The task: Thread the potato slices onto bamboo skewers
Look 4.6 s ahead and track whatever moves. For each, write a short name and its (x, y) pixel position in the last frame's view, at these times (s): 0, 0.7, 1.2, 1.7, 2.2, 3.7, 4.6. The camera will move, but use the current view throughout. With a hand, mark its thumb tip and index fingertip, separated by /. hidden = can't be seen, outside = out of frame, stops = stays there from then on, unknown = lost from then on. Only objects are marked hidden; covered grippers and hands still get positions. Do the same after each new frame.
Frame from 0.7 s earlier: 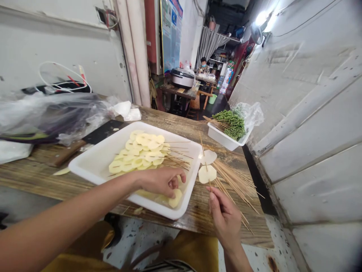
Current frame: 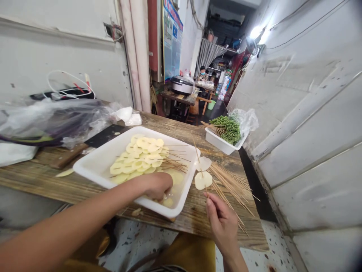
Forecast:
bamboo skewer with potato slices: (203, 178) (189, 195) (188, 195) (187, 194) (187, 192) (193, 190) (189, 192)
left hand: (159, 200)/(165, 199) (173, 156)/(170, 157) (171, 157)/(171, 156) (171, 158)/(171, 159) (172, 157)/(172, 161) (175, 160)/(175, 158) (172, 158)/(171, 155)
right hand: (209, 203)/(205, 194) (202, 221)/(194, 211) (201, 220)/(191, 210) (199, 217)/(190, 208) (201, 218)/(193, 204) (205, 215)/(198, 207) (203, 221)/(196, 212)

